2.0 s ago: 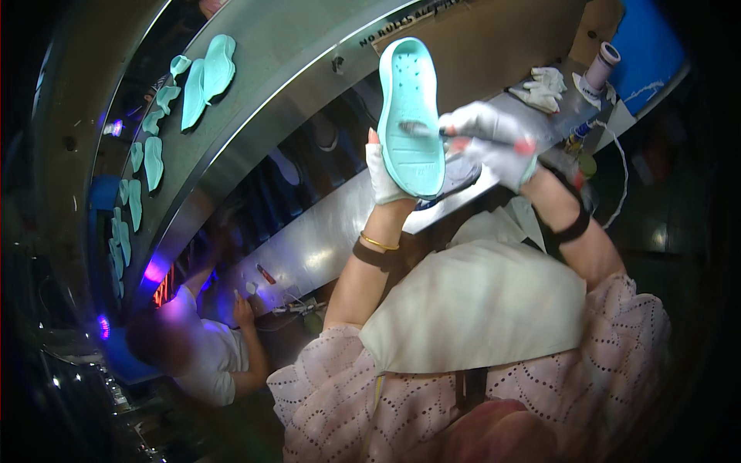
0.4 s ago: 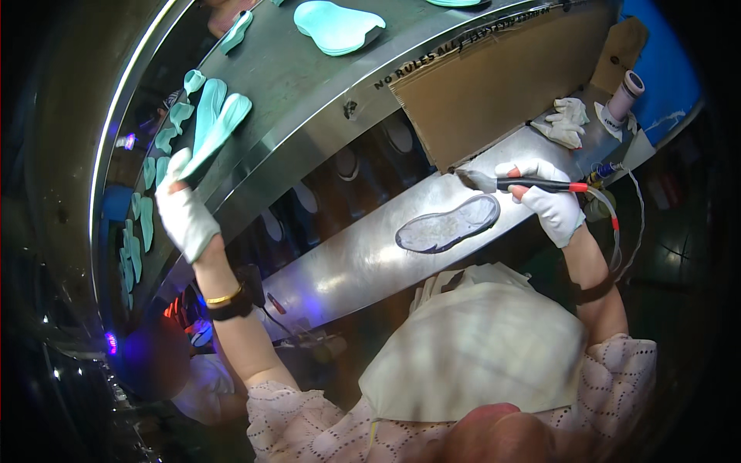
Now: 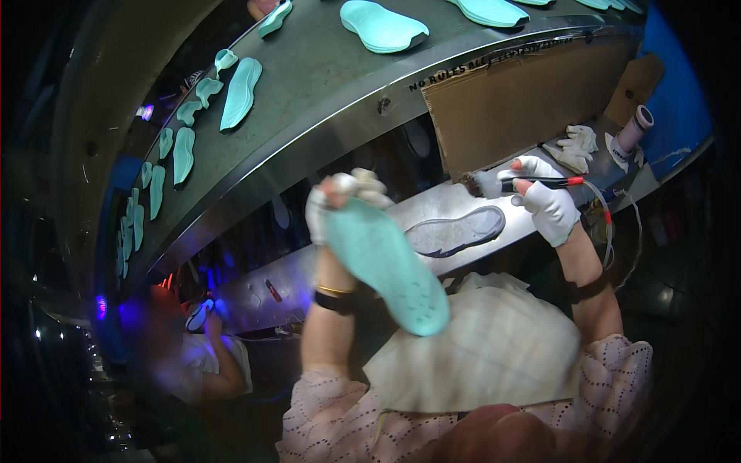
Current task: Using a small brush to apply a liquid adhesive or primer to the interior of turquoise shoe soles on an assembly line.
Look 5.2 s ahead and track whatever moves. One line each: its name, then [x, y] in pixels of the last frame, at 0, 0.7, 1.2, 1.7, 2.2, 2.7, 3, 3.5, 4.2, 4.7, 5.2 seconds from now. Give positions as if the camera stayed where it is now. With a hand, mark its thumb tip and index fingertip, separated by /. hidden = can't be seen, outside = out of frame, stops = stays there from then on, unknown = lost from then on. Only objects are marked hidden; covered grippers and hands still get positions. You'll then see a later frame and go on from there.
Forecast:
small brush with black and red handle: [527, 183] [472, 199] [467, 249] [485, 260] [492, 258] [486, 262] [485, 251] [493, 251] [512, 220] [492, 213] [479, 249]
turquoise shoe sole: [386, 264] [453, 239] [428, 253] [436, 248] [413, 214] [425, 202] [439, 204] [443, 216] [410, 227] [453, 239] [441, 227]
left hand: [326, 186]/[344, 192] [395, 198]/[440, 187] [373, 209]/[427, 202] [402, 238]/[459, 228] [369, 222]/[431, 185] [371, 201]/[453, 185] [398, 185]/[460, 184] [430, 174]/[461, 189] [371, 202]/[420, 197] [415, 214]/[461, 211] [403, 206]/[442, 193]
right hand: [519, 185]/[513, 167] [455, 199]/[455, 176] [454, 253]/[449, 244] [480, 261]/[478, 255] [471, 262]/[476, 256] [473, 279]/[471, 264] [474, 269]/[476, 261] [480, 266]/[481, 262] [498, 221]/[498, 210] [471, 213]/[472, 205] [467, 248]/[466, 240]

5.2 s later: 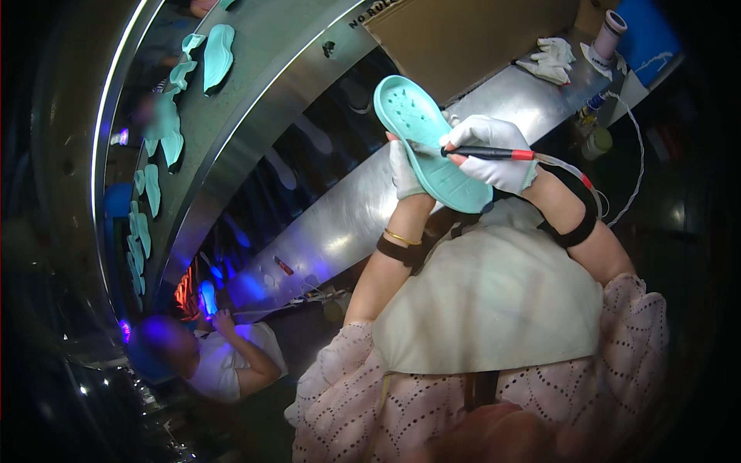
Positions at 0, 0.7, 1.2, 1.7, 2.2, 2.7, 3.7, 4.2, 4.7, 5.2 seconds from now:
small brush with black and red handle: [472, 152] [502, 136] [489, 170] [484, 160] [475, 158] [467, 174] [470, 147] [479, 128] [443, 122] [490, 131]
turquoise shoe sole: [431, 145] [434, 116] [424, 101] [431, 101] [453, 127] [412, 112] [402, 133] [399, 119] [377, 108] [280, 16]
left hand: [386, 130]/[424, 111] [386, 136]/[437, 109] [376, 119]/[432, 93] [375, 107]/[433, 94] [406, 115]/[427, 111] [369, 124]/[421, 106] [359, 147]/[408, 130] [345, 144]/[388, 123] [316, 128]/[371, 101] [223, 72]/[208, 59]
right hand: [460, 154]/[457, 145] [479, 142]/[476, 136] [466, 176]/[467, 170] [465, 174]/[465, 159] [463, 188]/[457, 169] [444, 180]/[447, 178] [456, 149]/[454, 136] [456, 131]/[458, 140] [426, 118]/[418, 110] [490, 120]/[479, 116]

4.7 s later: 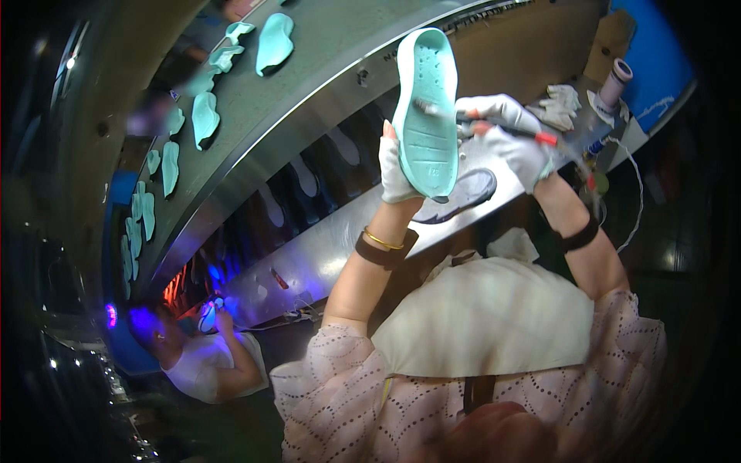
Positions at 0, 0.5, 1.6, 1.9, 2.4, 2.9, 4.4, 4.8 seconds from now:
small brush with black and red handle: [492, 125] [522, 142] [476, 162] [489, 144] [506, 150] [468, 135] [476, 194] [472, 193]
turquoise shoe sole: [426, 113] [351, 12] stops
turquoise shoe sole: [274, 42] [274, 42] [192, 147] [190, 168] [407, 217] [452, 199] [391, 175] [383, 165]
left hand: [375, 118]/[427, 102] [278, 58]/[263, 44] [194, 177]/[190, 174] [136, 206]/[141, 197] [346, 166]/[400, 147] [386, 161]/[433, 144] [347, 188]/[399, 144] [335, 177]/[402, 137]
right hand: [478, 120]/[472, 113] [523, 133]/[513, 129] [477, 163]/[473, 153] [491, 149]/[484, 135] [500, 146]/[494, 134] [448, 141]/[451, 128] [453, 202]/[455, 196] [453, 200]/[452, 196]

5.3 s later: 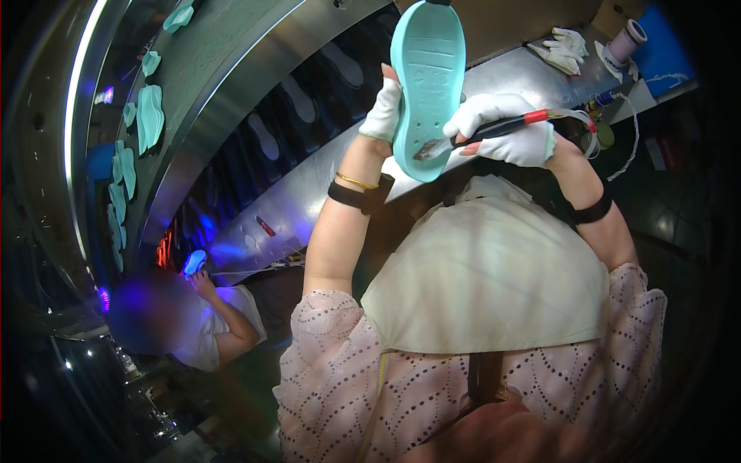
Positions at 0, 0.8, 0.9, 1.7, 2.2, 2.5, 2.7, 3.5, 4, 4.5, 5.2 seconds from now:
small brush with black and red handle: [486, 132] [499, 111] [519, 91] [474, 88] [471, 138] [471, 142] [494, 108] [489, 129] [480, 151] [484, 129] [483, 143]
turquoise shoe sole: [426, 90] [405, 88] [381, 63] [433, 118] [407, 104] [406, 104] [417, 100] [417, 70] [434, 84] [446, 91] [463, 80]
left hand: [378, 66]/[449, 76] [370, 58]/[408, 64] [317, 66]/[372, 47] [383, 95]/[427, 84] [356, 90]/[408, 67] [355, 90]/[404, 69] [367, 102]/[415, 79] [374, 96]/[428, 75] [388, 97]/[441, 82] [396, 95]/[436, 90] [401, 70]/[444, 69]
right hand: [470, 157]/[469, 145] [486, 131]/[485, 122] [498, 108]/[496, 96] [450, 96]/[449, 86] [451, 141]/[450, 134] [446, 147]/[448, 141] [470, 108]/[473, 107] [466, 130]/[464, 126] [462, 147]/[462, 142] [463, 130]/[463, 130] [468, 154]/[466, 136]

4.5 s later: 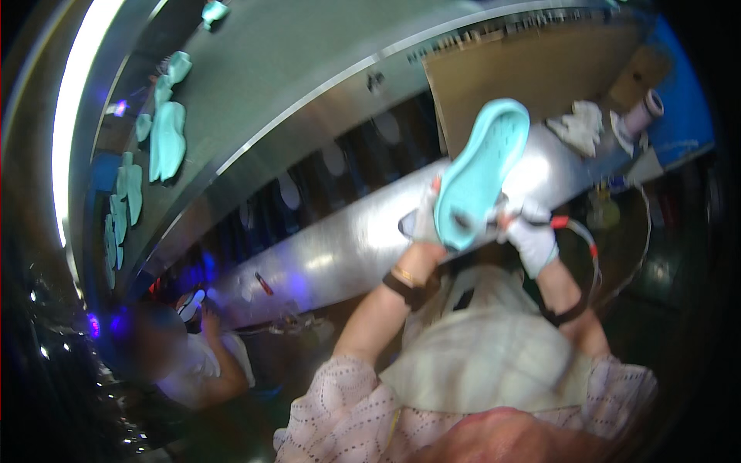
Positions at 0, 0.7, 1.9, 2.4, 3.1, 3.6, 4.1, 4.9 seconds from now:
small brush with black and red handle: [515, 220] [520, 243] [513, 240] [559, 190] [557, 177] [544, 180] [532, 200] [468, 219]
turquoise shoe sole: [480, 174] [506, 175] [466, 176] [476, 181] [478, 204] [447, 197] [316, 4] [316, 4]
left hand: [433, 175]/[471, 171] [447, 154]/[488, 158] [421, 173]/[470, 163] [421, 185]/[471, 171] [421, 199]/[482, 185] [393, 206]/[444, 185] [240, 60]/[259, 43] [372, 297]/[368, 291]
right hand: [495, 219]/[495, 219] [504, 252]/[506, 234] [495, 230]/[488, 233] [540, 178]/[530, 174] [541, 177]/[538, 164] [526, 194]/[529, 178] [520, 206]/[515, 191] [460, 216]/[462, 217]

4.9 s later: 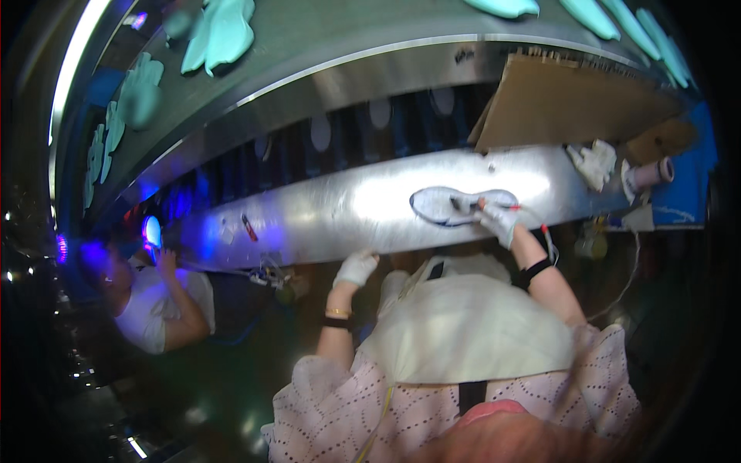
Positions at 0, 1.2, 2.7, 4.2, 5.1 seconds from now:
small brush with black and red handle: [486, 207] [482, 208] [519, 213] [516, 202] [508, 251]
turquoise shoe sole: [229, 32] [229, 32] [220, 81] [469, 236] [452, 216]
left hand: [377, 258]/[371, 251] [372, 250]/[366, 248] [114, 129]/[129, 132] [421, 174]/[467, 174] [412, 202]/[467, 197]
right hand: [481, 202]/[480, 204] [482, 200]/[478, 204] [510, 216]/[515, 204] [495, 198]/[500, 186] [489, 251]/[490, 243]

